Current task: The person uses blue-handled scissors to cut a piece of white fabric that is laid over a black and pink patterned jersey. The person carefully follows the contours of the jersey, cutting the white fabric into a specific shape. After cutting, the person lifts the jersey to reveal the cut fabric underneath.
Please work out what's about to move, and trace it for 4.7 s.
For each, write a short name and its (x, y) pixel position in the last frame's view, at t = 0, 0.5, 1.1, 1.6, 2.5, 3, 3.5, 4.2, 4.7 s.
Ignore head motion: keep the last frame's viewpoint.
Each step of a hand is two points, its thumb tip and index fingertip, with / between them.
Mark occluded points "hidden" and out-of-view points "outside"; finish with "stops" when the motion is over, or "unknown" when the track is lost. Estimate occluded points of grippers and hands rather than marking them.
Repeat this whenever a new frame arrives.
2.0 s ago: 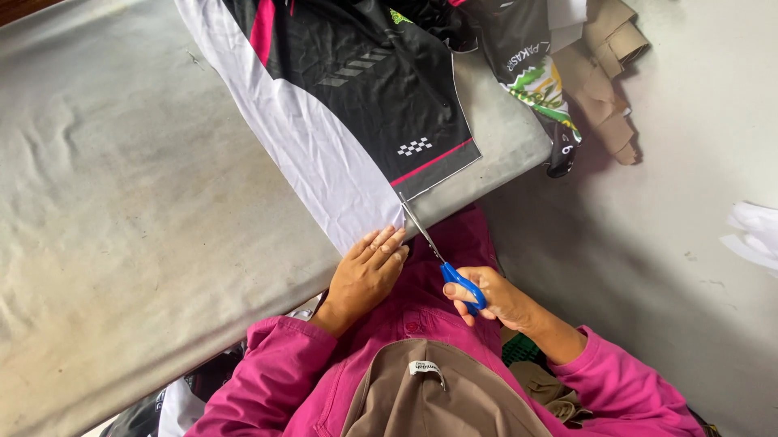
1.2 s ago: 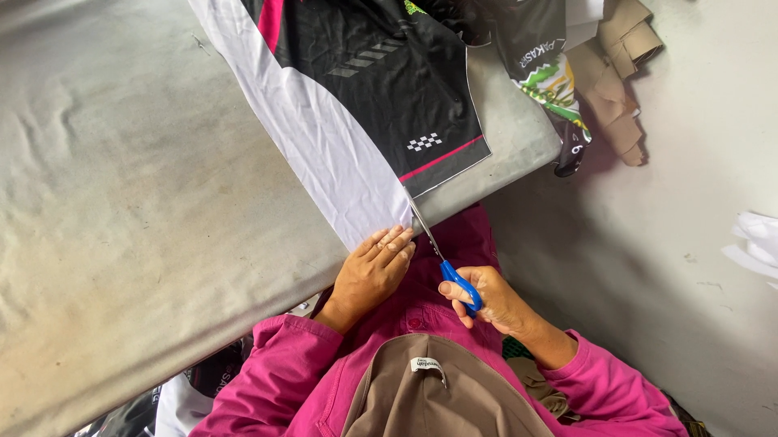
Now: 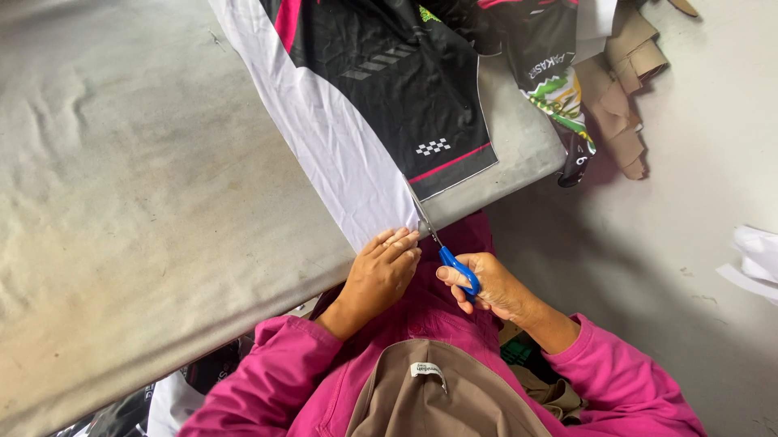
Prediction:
blue-handled scissors: (441, 246) (437, 232) (433, 221) (432, 218) (421, 193) (418, 179) (415, 175) (401, 157) (404, 156)
white fabric strip: (321, 129) (319, 117) (316, 111) (316, 111) (317, 115) stops
left hand: (418, 257)/(420, 251) (410, 239)/(416, 220) (405, 234)/(413, 210) (405, 232)/(413, 208) (393, 234)/(410, 216) stops
right hand: (438, 270)/(447, 283) (436, 255)/(444, 269) (433, 246)/(441, 256) (431, 243)/(444, 253) (422, 219)/(432, 228) (419, 205)/(431, 212) (415, 200)/(432, 207) (405, 182)/(424, 187) (405, 183)/(422, 187)

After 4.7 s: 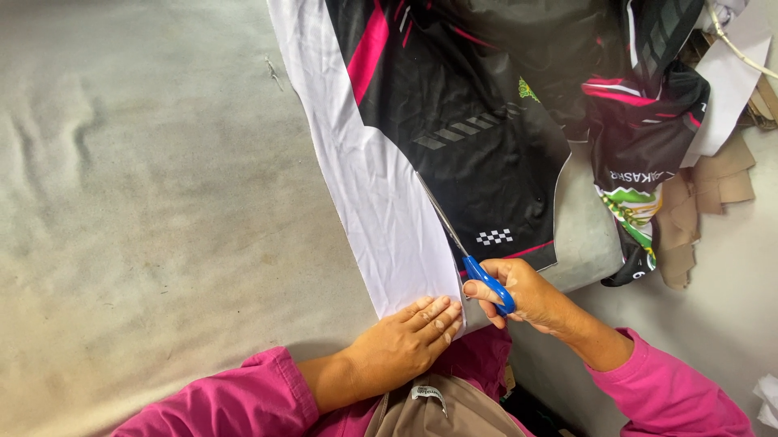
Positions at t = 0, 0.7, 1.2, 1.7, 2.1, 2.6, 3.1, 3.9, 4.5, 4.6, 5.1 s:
blue-handled scissors: (466, 255) (460, 233) (456, 214) (461, 206) (456, 194) (460, 183) (463, 167) (467, 146) (517, 218) (543, 225) (629, 266)
white fabric strip: (372, 183) (372, 185) (372, 186) (373, 189) (374, 190) (375, 191) (378, 190) (379, 192) (373, 191) (377, 203) (403, 261)
black and pink jersey: (489, 97) (489, 97) (489, 97) (489, 97) (489, 97) (489, 97) (489, 97) (489, 97) (513, 82) (520, 93) (531, 140)
left hand: (436, 343)/(463, 323) (436, 343)/(461, 324) (437, 343)/(462, 325) (436, 350)/(462, 327) (439, 350)/(462, 326) (441, 354)/(462, 327) (440, 351)/(461, 327) (440, 354)/(462, 329) (432, 333)/(434, 333) (442, 346)/(437, 346) outside/(503, 432)
right hand: (462, 288)/(481, 297) (459, 267)/(487, 278) (457, 249)/(475, 254) (464, 239)/(484, 240) (461, 225)/(481, 226) (468, 216)/(492, 212) (472, 203)/(500, 191) (482, 180)/(519, 158) (543, 251)/(550, 235) (551, 255)/(565, 246) (616, 297)/(636, 291)

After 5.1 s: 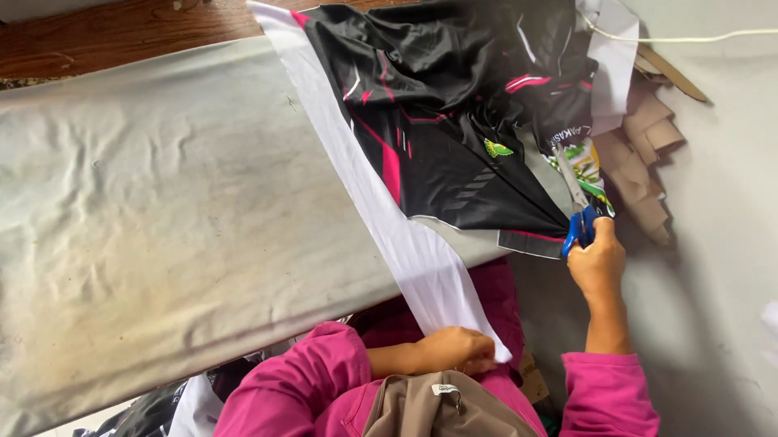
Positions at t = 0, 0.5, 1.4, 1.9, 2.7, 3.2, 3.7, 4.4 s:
blue-handled scissors: (580, 209) (513, 273) (501, 289) (486, 295) (463, 307) (467, 305) (473, 306) (476, 308)
white fabric strip: (391, 231) (385, 217) (372, 213) (365, 201) (351, 203) (356, 208) (355, 208) (356, 215)
black and pink jersey: (462, 115) (464, 133) (464, 133) (448, 127) (431, 139) stops
left hand: (491, 368)/(486, 362) (328, 142)/(326, 145) (299, 157)/(293, 154) (273, 53)/(266, 58) (314, 173)/(297, 175) (381, 238)/(368, 243) (381, 242)/(358, 244) (376, 247)/(378, 230)
right hand: (578, 240)/(591, 229) (476, 294)/(492, 286) (464, 320)/(470, 317) (457, 327)/(463, 321) (441, 345)/(448, 335) (443, 349)/(448, 339) (449, 350)/(450, 338) (453, 348)/(455, 339)

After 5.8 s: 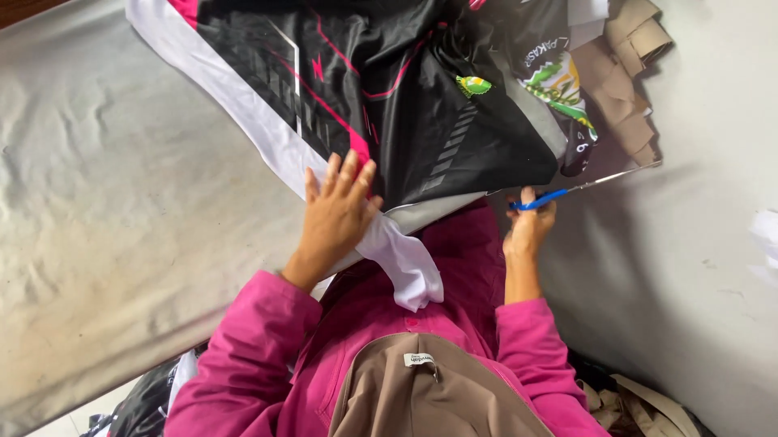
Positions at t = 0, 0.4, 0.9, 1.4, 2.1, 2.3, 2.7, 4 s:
blue-handled scissors: (569, 189) (595, 183) (635, 186) (410, 236) (451, 239) (434, 220) (427, 227) (444, 273)
white fabric strip: (294, 164) (295, 164) (294, 166) (303, 171) (298, 154) (293, 153) (293, 154) (280, 152)
left hand: (378, 196)/(370, 161) (386, 211)/(380, 174) (389, 226)/(387, 185) (279, 125)/(255, 98) (199, 91)/(185, 90) (200, 78)/(190, 83) (205, 75)/(192, 71) (362, 254)/(369, 234)
right hand: (526, 186)/(533, 193) (545, 189)/(560, 190) (579, 201)/(592, 199) (416, 266)/(412, 275) (423, 271)/(436, 263) (401, 248)/(418, 243) (401, 261)/(413, 257) (453, 303)/(461, 310)

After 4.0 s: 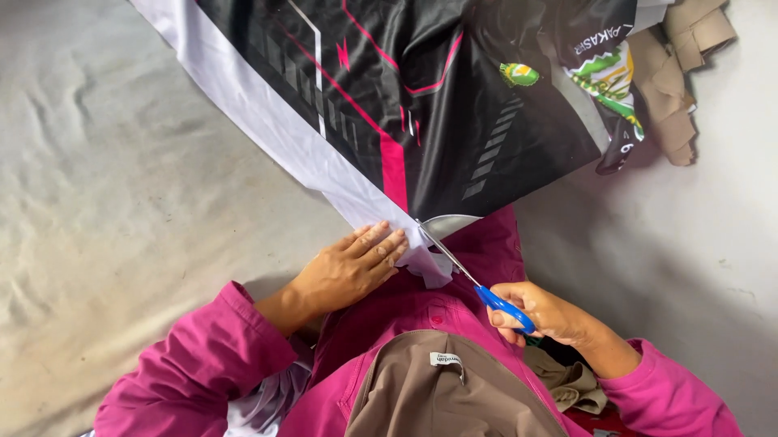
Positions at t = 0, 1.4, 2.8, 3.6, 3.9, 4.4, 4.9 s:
blue-handled scissors: (477, 285) (460, 264) (444, 256) (426, 241) (428, 240) (411, 227) (408, 223)
left hand: (398, 272)/(404, 250) (388, 271)/(398, 250) (382, 272)/(396, 252) stops
right hand: (488, 319)/(494, 325) (467, 300)/(478, 297) (446, 288)/(463, 291) (426, 273)/(441, 276) (429, 271)/(447, 275) (412, 259)/(427, 263) (408, 254)/(424, 259)

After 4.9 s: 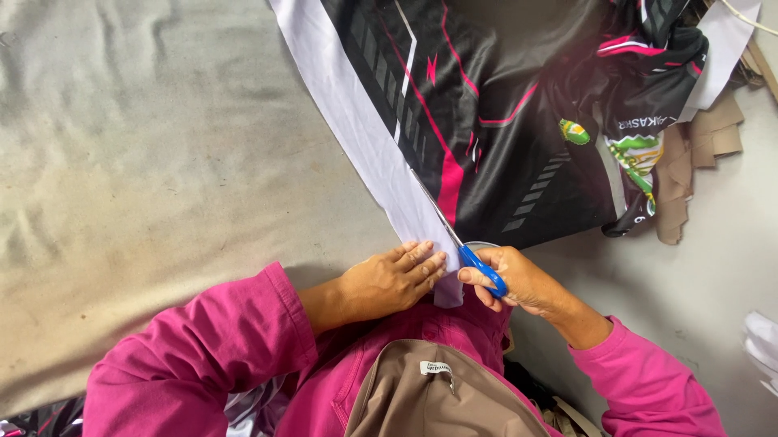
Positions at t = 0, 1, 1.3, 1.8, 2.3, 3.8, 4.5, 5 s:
blue-handled scissors: (461, 245) (444, 216) (441, 210) (432, 199) (427, 192) (406, 157) (437, 180) (427, 251)
white fabric strip: (374, 155) (374, 151) (374, 151) (374, 149) (371, 149) (368, 144) (363, 137) (365, 121)
left hand: (428, 284)/(441, 271) (425, 284)/(441, 269) (425, 285)/(440, 270) (426, 286)/(440, 271) (427, 285)/(439, 272) (424, 286)/(437, 272) (427, 286)/(436, 275) outside
right hand: (456, 275)/(468, 283) (443, 243)/(452, 255) (438, 238)/(450, 250) (432, 226)/(440, 240) (424, 219)/(435, 233) (406, 180)/(417, 197) (427, 210)/(439, 217) (443, 271)/(455, 259)

